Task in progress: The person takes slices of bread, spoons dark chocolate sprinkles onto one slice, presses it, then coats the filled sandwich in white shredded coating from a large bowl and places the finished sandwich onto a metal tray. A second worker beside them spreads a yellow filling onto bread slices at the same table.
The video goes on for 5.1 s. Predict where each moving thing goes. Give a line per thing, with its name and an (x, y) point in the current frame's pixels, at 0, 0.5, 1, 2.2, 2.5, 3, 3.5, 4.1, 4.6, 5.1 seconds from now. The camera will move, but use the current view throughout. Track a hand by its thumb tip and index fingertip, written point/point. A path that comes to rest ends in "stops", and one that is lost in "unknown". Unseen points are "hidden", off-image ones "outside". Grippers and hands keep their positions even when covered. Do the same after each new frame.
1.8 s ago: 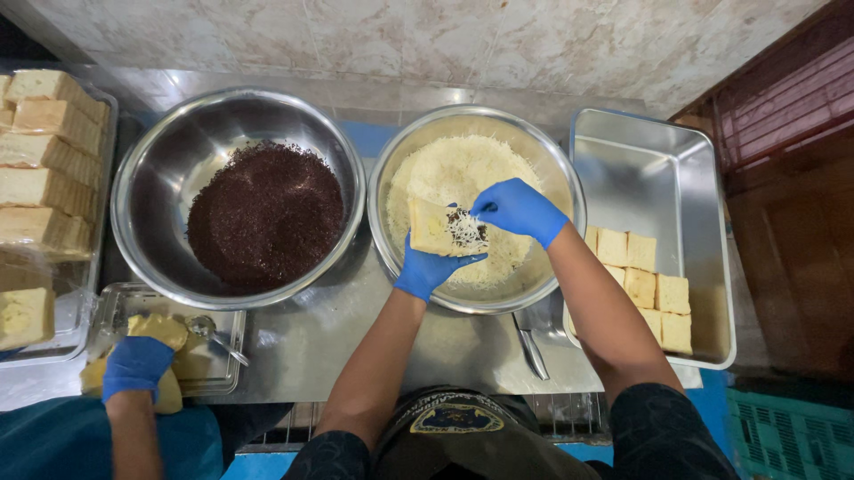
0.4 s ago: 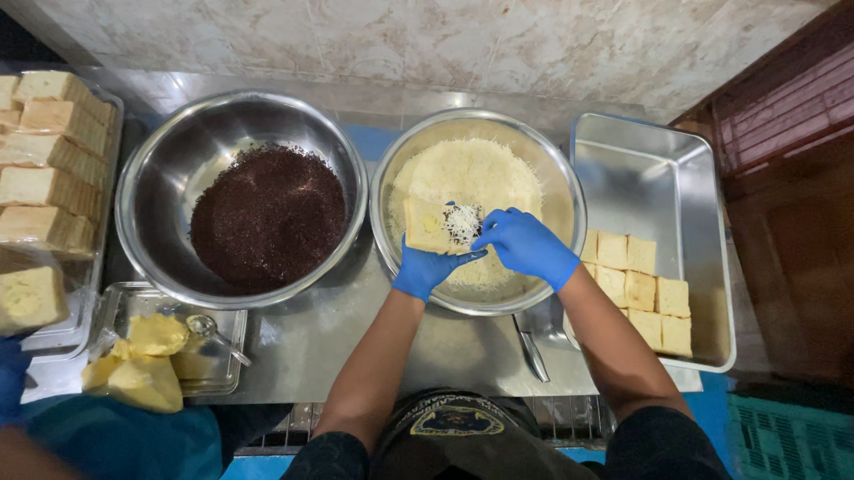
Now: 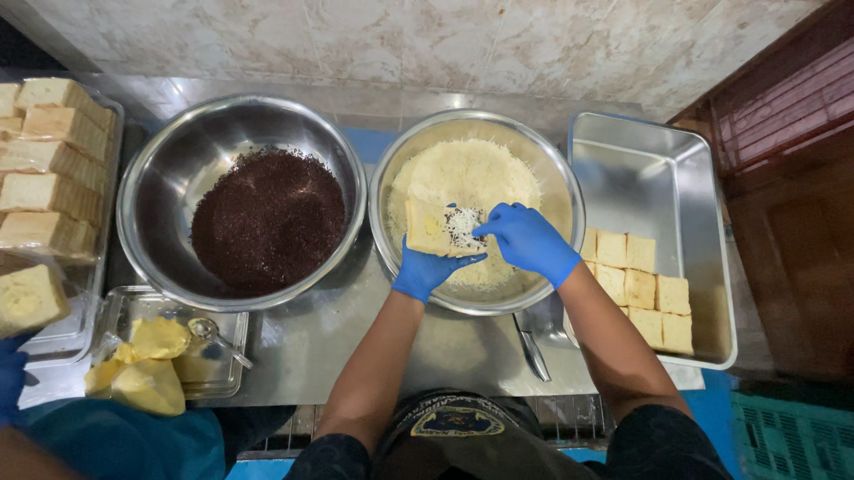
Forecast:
folded white bread sandwich: (444, 227) (450, 236) (477, 246) (680, 243) (673, 251) (651, 265) (670, 261) stops
folded white bread sandwich: (29, 300) (29, 300) (29, 300) (29, 300) (29, 300) (29, 300) (29, 300) (29, 300) (151, 319) (189, 327)
left hand: (421, 217)/(453, 205) (442, 234)/(454, 211) (465, 229)/(460, 212) (653, 240)/(645, 235) (650, 253)/(639, 247) (629, 272)/(614, 262) (636, 260)/(630, 240) (348, 283)/(366, 289) (194, 327)/(205, 291) (294, 298)/(287, 268)
right hand: (503, 236)/(474, 233) (489, 238)/(483, 225) (497, 246)/(487, 238) (725, 308)/(715, 295) (743, 348)/(733, 333) (738, 343)/(724, 327) (729, 330)/(713, 315) (514, 247)/(504, 239) (358, 288)/(347, 276) (320, 285)/(310, 276)

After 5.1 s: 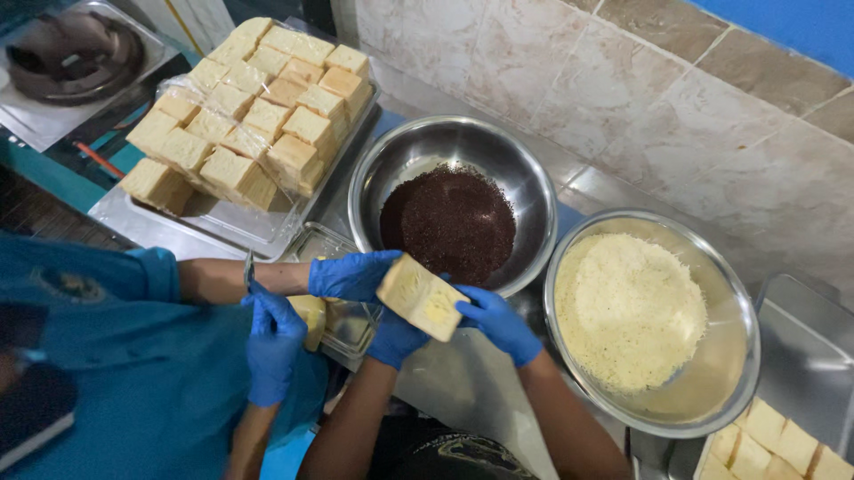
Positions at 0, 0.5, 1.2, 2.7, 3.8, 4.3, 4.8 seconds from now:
folded white bread sandwich: (423, 297) (404, 306) (397, 261) (444, 244) (444, 241) (443, 241) (436, 241)
left hand: (432, 302)/(436, 273) (434, 330)/(417, 284) (374, 251)/(401, 234) (414, 227)/(455, 220) (416, 224)/(454, 218) (416, 224)/(453, 216) (408, 224)/(447, 217)
right hand: (457, 303)/(446, 288) (457, 273)/(450, 259) (442, 292)/(433, 283) (464, 225)/(454, 220) (464, 230)/(454, 224) (465, 223)/(453, 220) (463, 227)/(447, 221)

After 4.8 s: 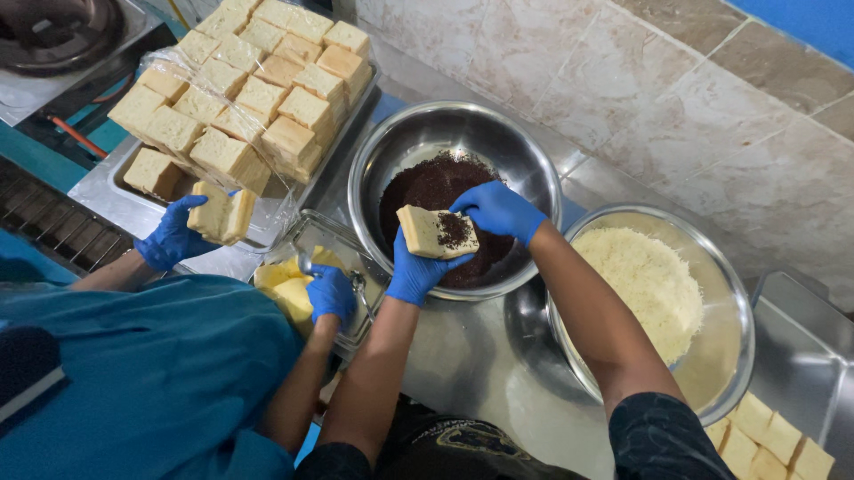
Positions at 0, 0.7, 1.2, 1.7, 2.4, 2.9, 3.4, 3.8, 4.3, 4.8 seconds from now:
folded white bread sandwich: (438, 232) (417, 229) (430, 232) (435, 233) (410, 224) (502, 265) (505, 276) (512, 281) (539, 291) (557, 295)
left hand: (408, 213)/(448, 207) (387, 211)/(422, 202) (401, 215)/(442, 209) (407, 214)/(448, 208) (387, 210)/(418, 198) (494, 256)/(515, 246) (483, 256)/(518, 253) (489, 262)/(528, 261) (553, 302)/(555, 276) (542, 272)/(570, 274)
right hand: (465, 218)/(448, 212) (452, 283)/(445, 276) (465, 232)/(457, 223) (456, 213)/(448, 205) (523, 249)/(517, 227) (549, 344)/(542, 327) (549, 350)/(540, 330) (552, 357)/(543, 336) (553, 362)/(539, 349) (607, 329)/(598, 316)

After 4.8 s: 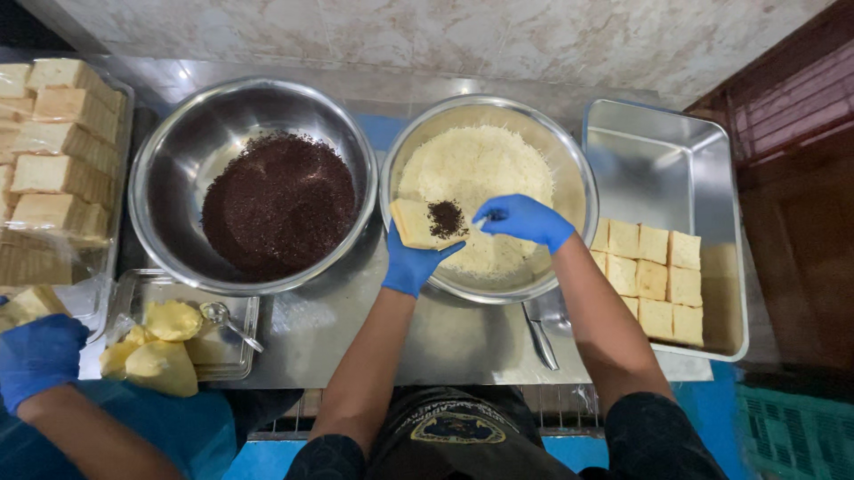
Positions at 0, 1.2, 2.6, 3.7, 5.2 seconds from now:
folded white bread sandwich: (428, 223) (450, 222) (424, 216) (442, 218) (584, 235)
left hand: (403, 209)/(432, 197) (423, 206)/(456, 197) (390, 202)/(432, 191) (414, 203)/(450, 192) (536, 223)/(522, 204)
right hand: (482, 230)/(472, 223) (474, 207)/(464, 201) (483, 275)/(469, 270) (492, 206)/(478, 202) (585, 236)/(576, 226)

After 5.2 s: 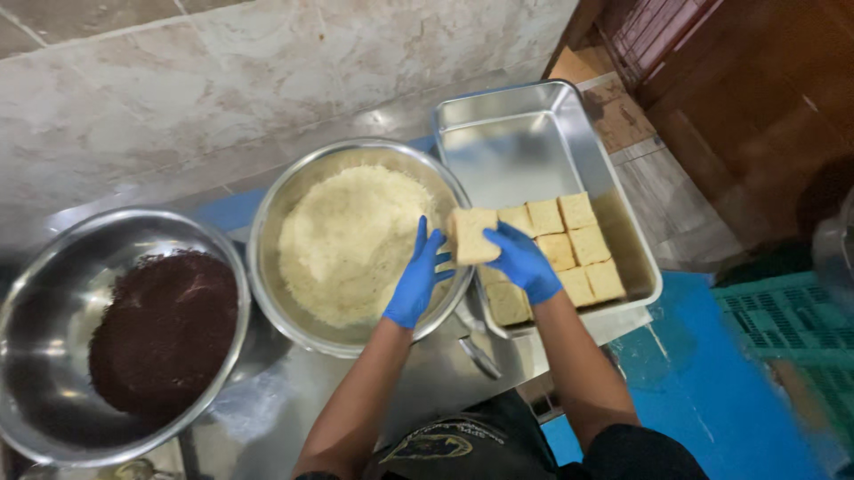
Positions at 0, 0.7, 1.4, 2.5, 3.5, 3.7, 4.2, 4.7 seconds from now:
folded white bread sandwich: (474, 236) (459, 206) (469, 208) (495, 186) stops
left hand: (432, 238)/(420, 222) (353, 291)/(345, 276) (341, 295)/(337, 278) outside/(141, 436) (168, 415)/(191, 372) (186, 421)/(224, 372) (177, 425)/(193, 388) (152, 378)/(180, 348)
right hand: (487, 230)/(480, 221) (456, 201)/(458, 205) (445, 195)/(444, 188) (365, 294)/(363, 282) (245, 368)/(227, 344) (265, 365)/(250, 345) (264, 341)/(248, 329) (255, 344)/(252, 339)

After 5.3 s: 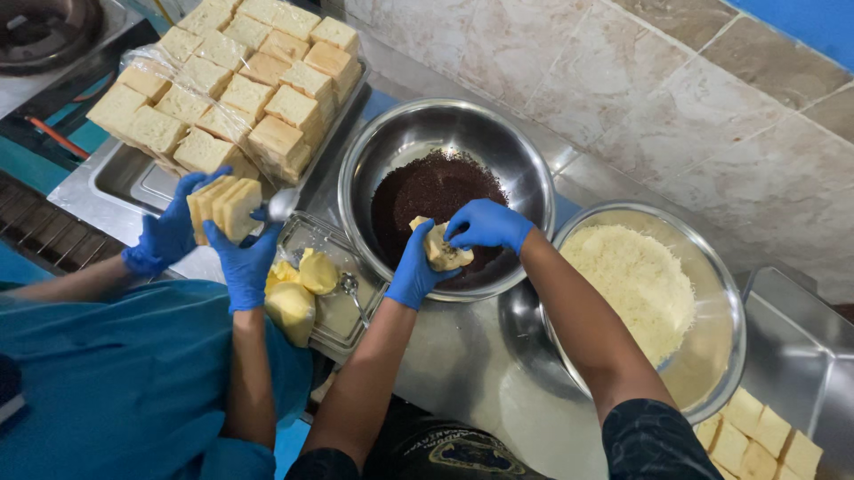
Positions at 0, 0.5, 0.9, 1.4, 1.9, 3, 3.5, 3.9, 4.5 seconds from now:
folded white bread sandwich: (443, 245) (444, 247) (446, 245) (439, 241) (435, 237) (431, 243) (479, 265) (505, 281) (545, 301)
left hand: (429, 215)/(454, 218) (430, 217)/(452, 221) (431, 217)/(449, 221) (424, 212)/(445, 215) (421, 212)/(437, 214) (416, 222)/(436, 215) (470, 245)/(487, 240) (498, 260)/(514, 258) (549, 298)/(549, 273)
right hand: (455, 246)/(448, 236) (458, 233)/(450, 225) (451, 227)/(442, 221) (456, 238)/(442, 231) (461, 236)/(444, 233) (568, 319)/(567, 308) (572, 364)/(568, 351) (576, 366)/(571, 355) (551, 364)/(551, 354)

